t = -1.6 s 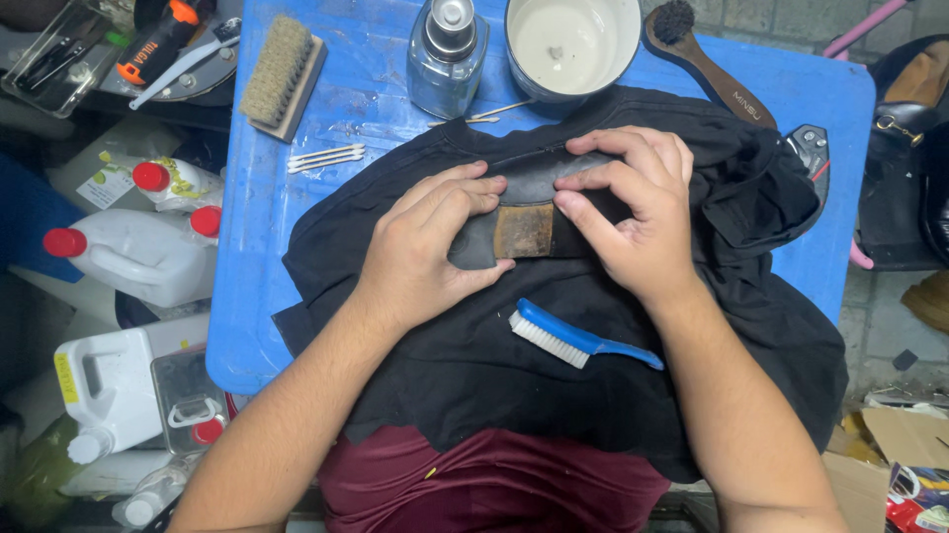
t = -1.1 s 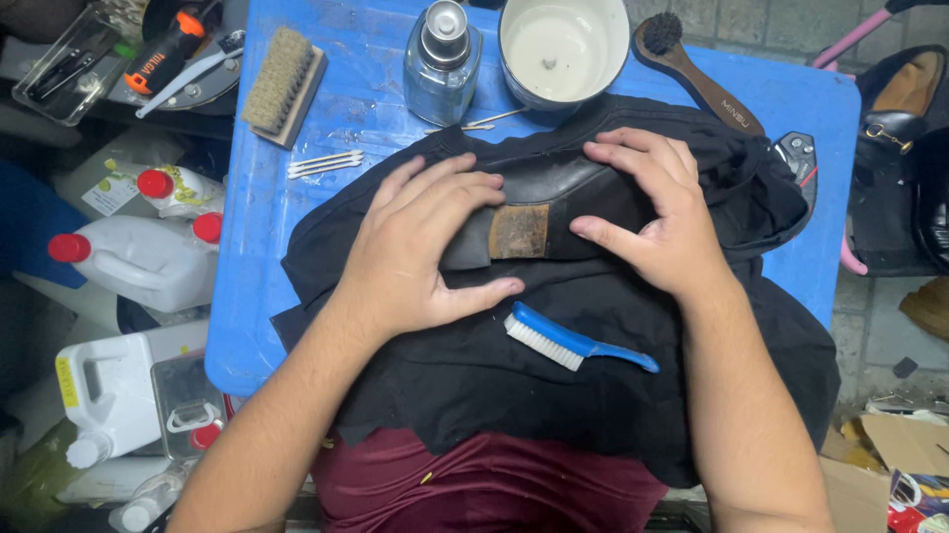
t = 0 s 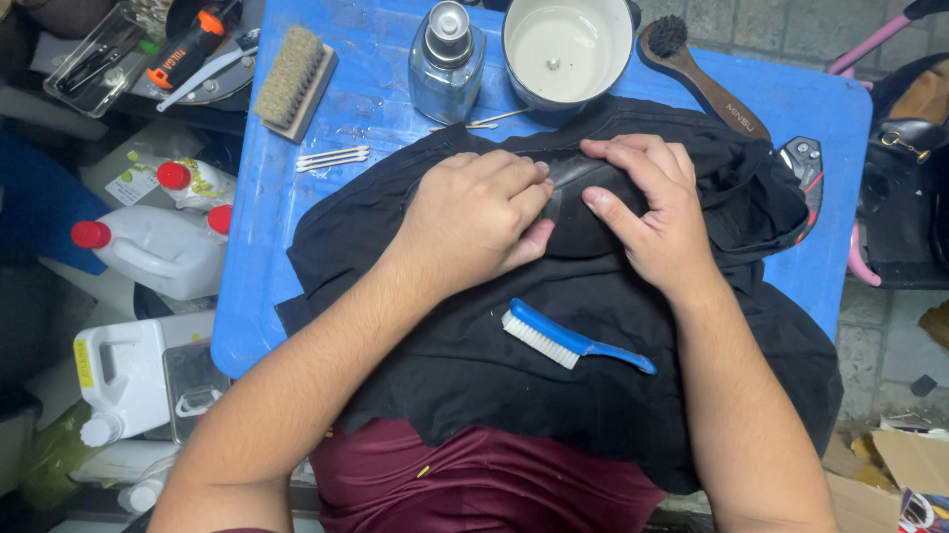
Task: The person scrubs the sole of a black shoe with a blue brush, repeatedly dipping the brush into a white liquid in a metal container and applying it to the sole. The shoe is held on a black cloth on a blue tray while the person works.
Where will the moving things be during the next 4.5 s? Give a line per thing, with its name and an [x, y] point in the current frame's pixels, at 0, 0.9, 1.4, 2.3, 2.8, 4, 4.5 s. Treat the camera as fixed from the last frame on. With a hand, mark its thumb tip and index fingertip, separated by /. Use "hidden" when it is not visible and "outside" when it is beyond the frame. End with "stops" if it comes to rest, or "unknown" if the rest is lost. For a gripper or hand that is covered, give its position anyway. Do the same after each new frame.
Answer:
black shoe with tan sole patch: [560, 210] [537, 212] [526, 206] [533, 233] [533, 224] [525, 234] [530, 232]
blue brush with white bristles: [569, 338] [569, 338] [596, 336] [609, 33] [587, 236] [566, 225] [579, 232]
black cloth: [556, 296] [572, 295] [528, 307] stops
left hand: [543, 225]/[537, 192] [469, 276]/[513, 180] [461, 255]/[459, 165] [466, 273]/[474, 184] [467, 276]/[484, 182] [459, 276]/[486, 179] [464, 280]/[484, 174]
right hand: [586, 197]/[592, 150] [668, 191]/[687, 188] [621, 351]/[619, 326] [617, 63]/[639, 25] [614, 271]/[617, 215] [584, 261]/[604, 222] [581, 271]/[601, 233]

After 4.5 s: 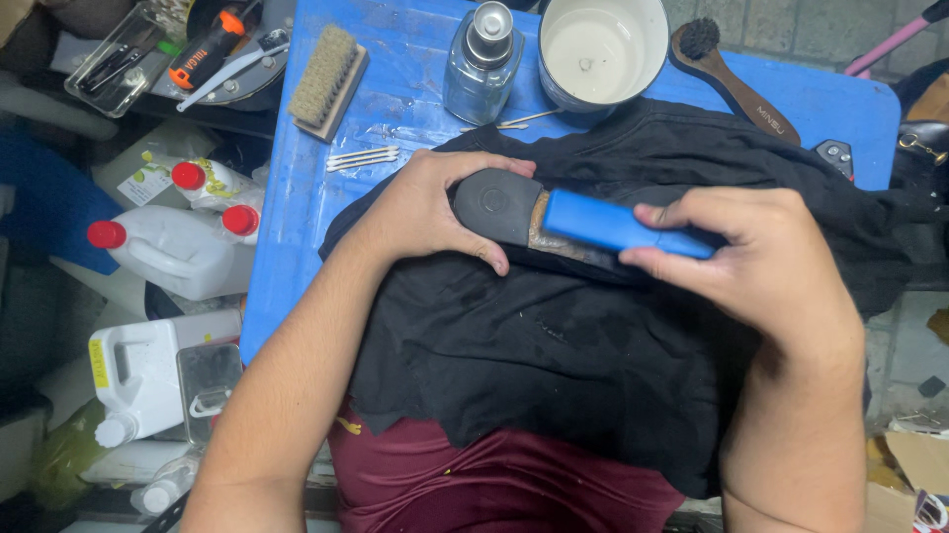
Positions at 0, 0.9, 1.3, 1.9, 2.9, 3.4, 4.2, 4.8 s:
blue brush with white bristles: [623, 230] [631, 247] [620, 236] [679, 226] [664, 208] [643, 216] [627, 245] [645, 254]
right hand: [623, 269]/[645, 231] [636, 280]/[649, 234] [621, 271]/[643, 229] [673, 265]/[693, 225] [681, 230]/[697, 207] [627, 233]/[655, 204] [653, 270]/[671, 229] [655, 284]/[672, 239]

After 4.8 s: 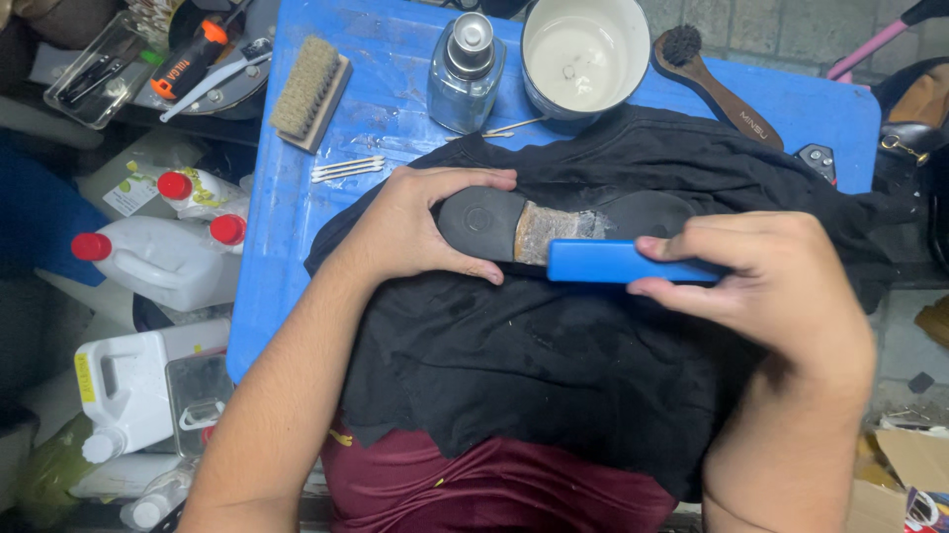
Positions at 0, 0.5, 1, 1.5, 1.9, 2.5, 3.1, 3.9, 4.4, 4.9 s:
black shoe with tan sole patch: [565, 230] [566, 235] [566, 232] [567, 228] [568, 227] [566, 240] [575, 232] [595, 234] stops
blue brush with white bristles: [632, 261] [640, 222] [640, 232] [646, 221] [606, 229] [603, 229] [631, 230] [588, 302] [588, 280] [585, 309]
left hand: [498, 280]/[507, 181] [500, 280]/[509, 179] [499, 278]/[513, 177] [504, 280]/[513, 179] [504, 284]/[513, 182] [504, 286]/[513, 186] [515, 284]/[515, 185] [538, 322]/[516, 213] [538, 314]/[510, 219] [539, 308]/[512, 218]
right hand: [644, 289]/[660, 244] [640, 248]/[664, 210] [645, 261]/[662, 221] [641, 252]/[659, 211] [624, 261]/[647, 225] [620, 262]/[639, 225] [622, 267]/[653, 241] [582, 333]/[605, 323] [585, 321]/[609, 310] [604, 330]/[627, 321]

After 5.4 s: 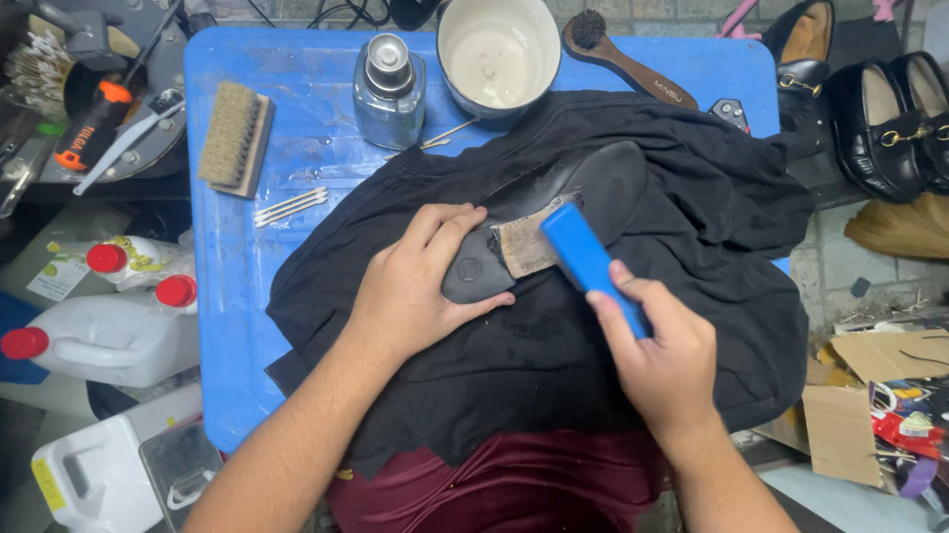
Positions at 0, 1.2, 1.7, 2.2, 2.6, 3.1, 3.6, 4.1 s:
black shoe with tan sole patch: [544, 221] [554, 186] [559, 165] [542, 159] [520, 181] [503, 221] [543, 183] [530, 183]
blue brush with white bristles: [595, 272] [604, 348] stops
left hand: [509, 300]/[478, 215] [506, 268]/[488, 184] [514, 255]/[466, 207] [512, 260]/[483, 215] [514, 260]/[480, 212] [521, 267]/[478, 205] stops
right hand: [578, 299]/[599, 278] [810, 211]/[864, 192] [712, 166]/[735, 162] [556, 241]/[533, 222] [548, 216]/[541, 201] [533, 219]/[527, 201] [598, 249]/[587, 248] [561, 246]/[551, 217]

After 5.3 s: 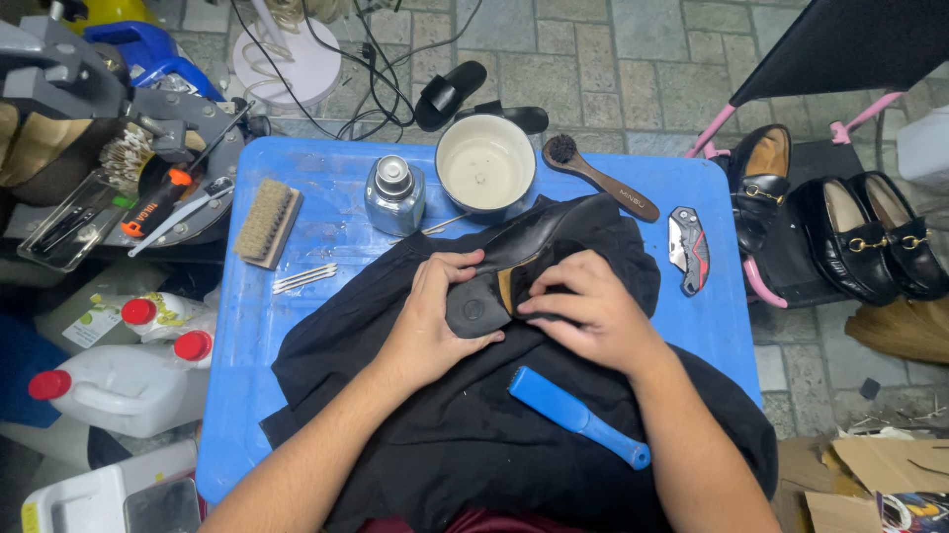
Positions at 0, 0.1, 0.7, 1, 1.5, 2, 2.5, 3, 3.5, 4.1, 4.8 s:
black shoe with tan sole patch: [522, 259] [535, 267] [523, 278] [515, 298] [505, 309] [484, 306] [495, 304] [477, 290] stops
blue brush with white bristles: [577, 416] [577, 416] [577, 416] [577, 416] [588, 410] [589, 198] [522, 155] [599, 253] [568, 305] [550, 305] [534, 165]
left hand: [502, 335]/[468, 271] [497, 339]/[466, 275] [474, 345]/[478, 264] [450, 345]/[464, 270] [437, 349]/[451, 274] [444, 353]/[450, 272] [444, 331]/[426, 247] [431, 324]/[400, 246] [452, 337]/[425, 272] [463, 339]/[442, 282] [465, 342]/[457, 272]
right hand: [547, 319]/[539, 302] [575, 281]/[574, 266] [632, 234]/[643, 224] [784, 244]/[775, 231] [595, 436]/[598, 395] [603, 229]/[614, 186] [526, 172]/[535, 142] [603, 279]/[606, 237] [570, 322]/[586, 286] [555, 315]/[579, 285] [540, 192]/[560, 156]

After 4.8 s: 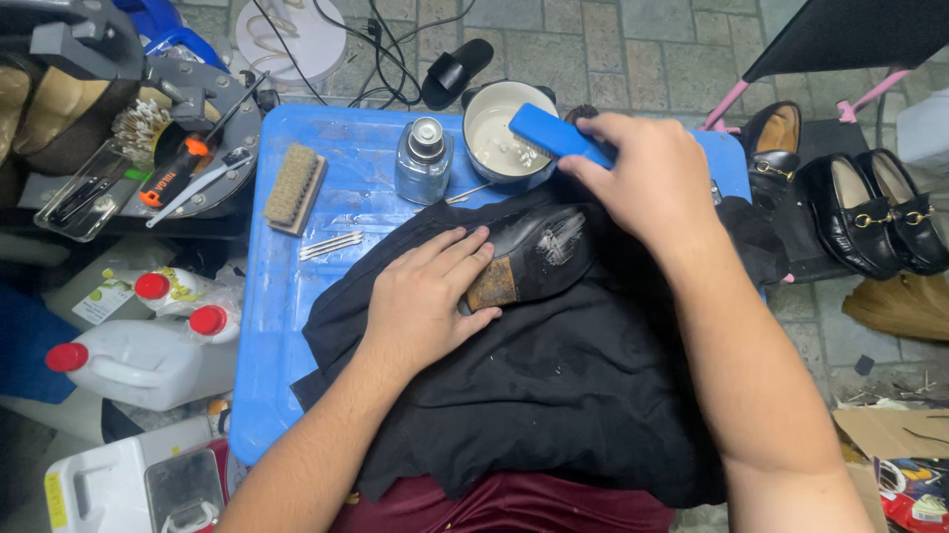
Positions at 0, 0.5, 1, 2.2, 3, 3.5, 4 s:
blue brush with white bristles: [566, 141] [567, 136] [617, 270] [583, 282] [604, 232] [576, 283] [633, 267]
right hand: [571, 168]/[591, 133] [575, 166]/[594, 137] [599, 289]/[619, 261] [586, 299]/[592, 258] [577, 267]/[592, 227] [587, 294]/[601, 260] [616, 277]/[637, 259]

